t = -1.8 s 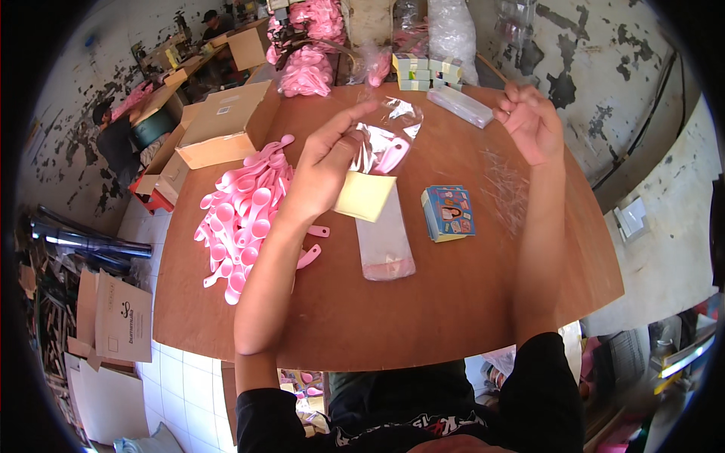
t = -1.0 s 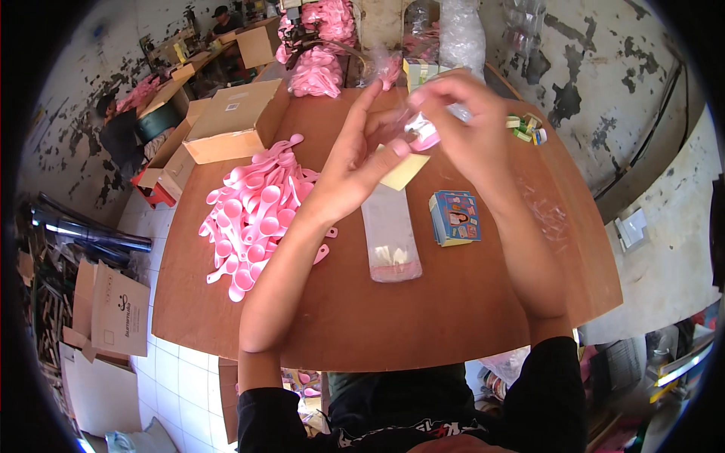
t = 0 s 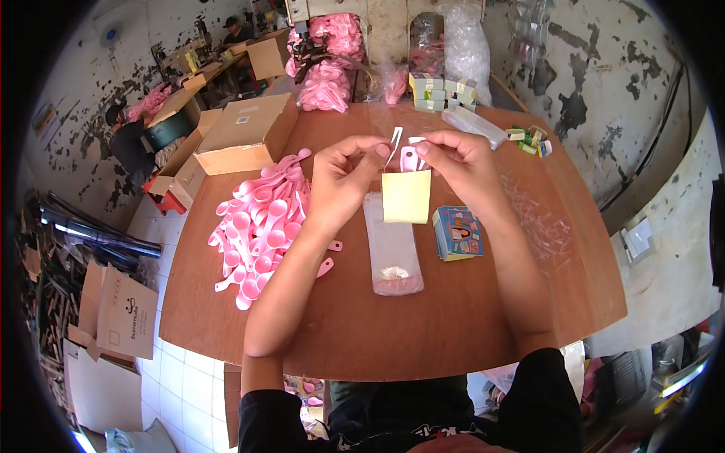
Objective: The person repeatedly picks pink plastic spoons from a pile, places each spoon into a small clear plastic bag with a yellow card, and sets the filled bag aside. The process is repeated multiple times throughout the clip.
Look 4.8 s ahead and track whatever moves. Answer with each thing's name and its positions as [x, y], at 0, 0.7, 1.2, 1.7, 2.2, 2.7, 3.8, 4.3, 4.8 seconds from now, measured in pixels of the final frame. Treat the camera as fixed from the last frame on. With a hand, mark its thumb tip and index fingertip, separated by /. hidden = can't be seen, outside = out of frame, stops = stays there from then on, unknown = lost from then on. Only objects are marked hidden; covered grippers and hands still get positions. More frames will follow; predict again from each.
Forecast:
clear bag packed with yellow card and pink spoon: [406, 183] [404, 203] [326, 279] hidden hidden hidden hidden hidden hidden
small clear plastic bag: [393, 249] [393, 249] [393, 249] [393, 249] [395, 250] [397, 174] [390, 187] [401, 202] [391, 197]
card with yellow back and blue printed front: [460, 231] [460, 231] [460, 231] [460, 231] [460, 231] [460, 231] [418, 159] [407, 188] [382, 209]
left hand: [382, 149]/[388, 141] [370, 158]/[384, 156] [306, 282]/[305, 238] [304, 434]/[308, 424] [373, 261]/[363, 251] [396, 176]/[392, 169] [407, 182]/[410, 167] [413, 184]/[417, 166] [412, 167]/[419, 160]
right hand: [421, 148]/[414, 144] [435, 166]/[424, 161] [412, 182]/[410, 150] [399, 252]/[401, 243] [404, 243]/[400, 241] [444, 214]/[445, 208] [448, 139]/[450, 135] [428, 162]/[428, 157] [412, 189]/[404, 180]

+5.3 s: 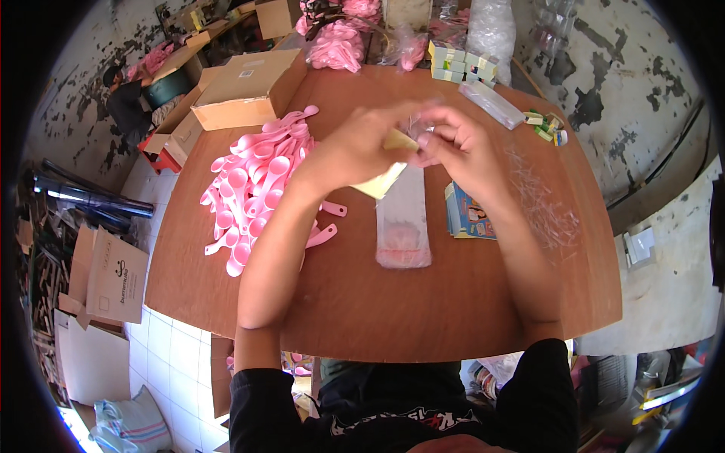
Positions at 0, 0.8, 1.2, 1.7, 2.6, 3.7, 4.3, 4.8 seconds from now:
small clear plastic bag: [397, 156] [334, 113] [374, 133] [407, 160] [405, 176] [420, 169] [441, 125] [436, 131]
card with yellow back and blue printed front: [383, 170] [323, 132] [361, 151] [395, 175] [388, 191] [396, 190] [441, 145] [433, 155]
pink plastic spoon: hidden [338, 192] [467, 92] [462, 109] [426, 169] [437, 166] [451, 129] [442, 120]
left hand: [418, 151]/[432, 109] [351, 104]/[347, 48] [391, 136]/[398, 79] [426, 164]/[440, 95] [432, 138]/[435, 136] [427, 135]/[445, 119] [451, 156]/[437, 83] [431, 121]/[428, 100]
right hand: [422, 135]/[416, 121] [363, 191]/[361, 190] [503, 82]/[487, 79] [501, 83]/[483, 85] [442, 127]/[446, 114] [531, 155]/[528, 144] [456, 104]/[455, 99] [453, 115]/[446, 108]

